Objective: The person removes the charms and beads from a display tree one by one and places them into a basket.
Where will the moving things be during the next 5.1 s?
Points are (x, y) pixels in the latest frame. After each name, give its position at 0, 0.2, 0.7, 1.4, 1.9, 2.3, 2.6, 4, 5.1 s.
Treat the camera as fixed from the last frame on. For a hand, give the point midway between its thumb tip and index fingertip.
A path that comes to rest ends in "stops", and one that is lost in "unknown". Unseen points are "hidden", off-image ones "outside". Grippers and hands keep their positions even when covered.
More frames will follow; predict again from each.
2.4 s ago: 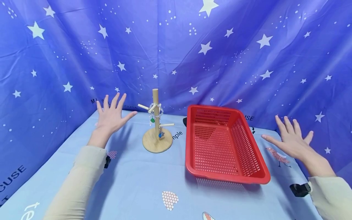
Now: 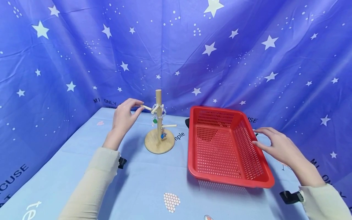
right hand: (257, 138) (254, 138) (249, 138) (239, 137) (228, 133) (224, 131) (220, 128) (192, 117) (172, 115)

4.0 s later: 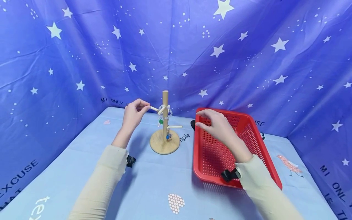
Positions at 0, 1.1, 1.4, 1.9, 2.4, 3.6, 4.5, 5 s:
right hand: (199, 119) (179, 116) (176, 116) (173, 115) (171, 114) (170, 114) (168, 115) (167, 115)

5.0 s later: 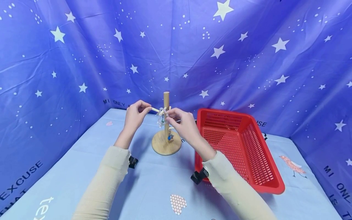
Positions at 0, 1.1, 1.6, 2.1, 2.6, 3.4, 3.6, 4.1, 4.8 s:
pale beaded bracelet: (162, 117) (159, 120) (158, 130) (166, 129) (172, 129) (181, 127) (185, 126) (197, 119) (210, 118)
right hand: (168, 116) (166, 118) (166, 120) (169, 121) (176, 121) (187, 119) (191, 117) (205, 111) (218, 111)

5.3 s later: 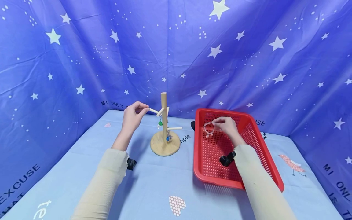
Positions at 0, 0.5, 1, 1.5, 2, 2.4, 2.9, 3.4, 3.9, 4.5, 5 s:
right hand: (217, 123) (220, 129) (223, 123) (222, 117) (219, 114) (212, 115) (194, 116) (179, 120) (173, 123) (172, 126) (176, 126)

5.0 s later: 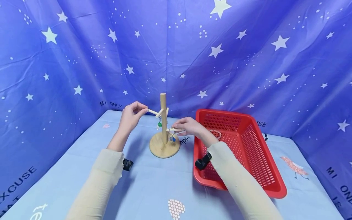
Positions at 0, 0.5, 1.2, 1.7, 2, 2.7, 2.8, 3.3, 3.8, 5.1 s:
blue charm keyring: (172, 136) (176, 136) (181, 134) (185, 132) (187, 131) (196, 127) (197, 127) (204, 125) (213, 129) (228, 139)
right hand: (175, 127) (179, 128) (185, 127) (189, 125) (192, 123) (202, 119) (204, 118) (212, 117) (218, 121) (234, 131)

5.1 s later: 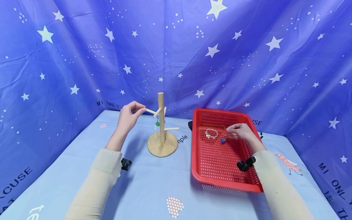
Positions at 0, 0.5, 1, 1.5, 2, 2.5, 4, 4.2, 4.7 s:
right hand: (231, 130) (233, 131) (233, 130) (229, 129) (229, 129) (231, 130) (227, 122) (226, 122) (221, 124)

